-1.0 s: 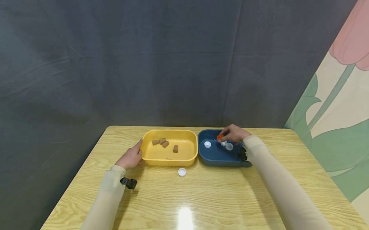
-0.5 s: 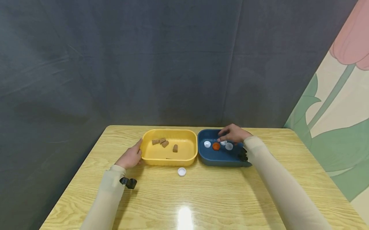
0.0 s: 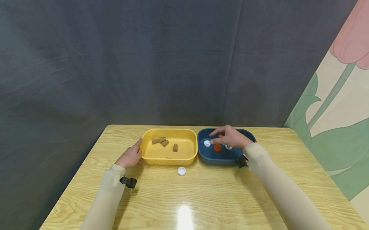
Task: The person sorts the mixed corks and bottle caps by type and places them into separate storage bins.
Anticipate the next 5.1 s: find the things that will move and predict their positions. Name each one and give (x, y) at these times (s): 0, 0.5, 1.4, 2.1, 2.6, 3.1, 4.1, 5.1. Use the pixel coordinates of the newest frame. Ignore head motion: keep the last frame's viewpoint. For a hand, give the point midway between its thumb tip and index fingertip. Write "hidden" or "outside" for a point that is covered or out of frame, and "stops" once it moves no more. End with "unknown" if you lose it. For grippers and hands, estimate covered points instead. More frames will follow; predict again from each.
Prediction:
white bottle cap: (182, 171) (182, 171) (182, 171) (182, 176) (182, 176) (181, 176) (192, 161) (217, 136)
right hand: (213, 140) (201, 158) (186, 176) (186, 178) (185, 177) (184, 179) (194, 164) (219, 139)

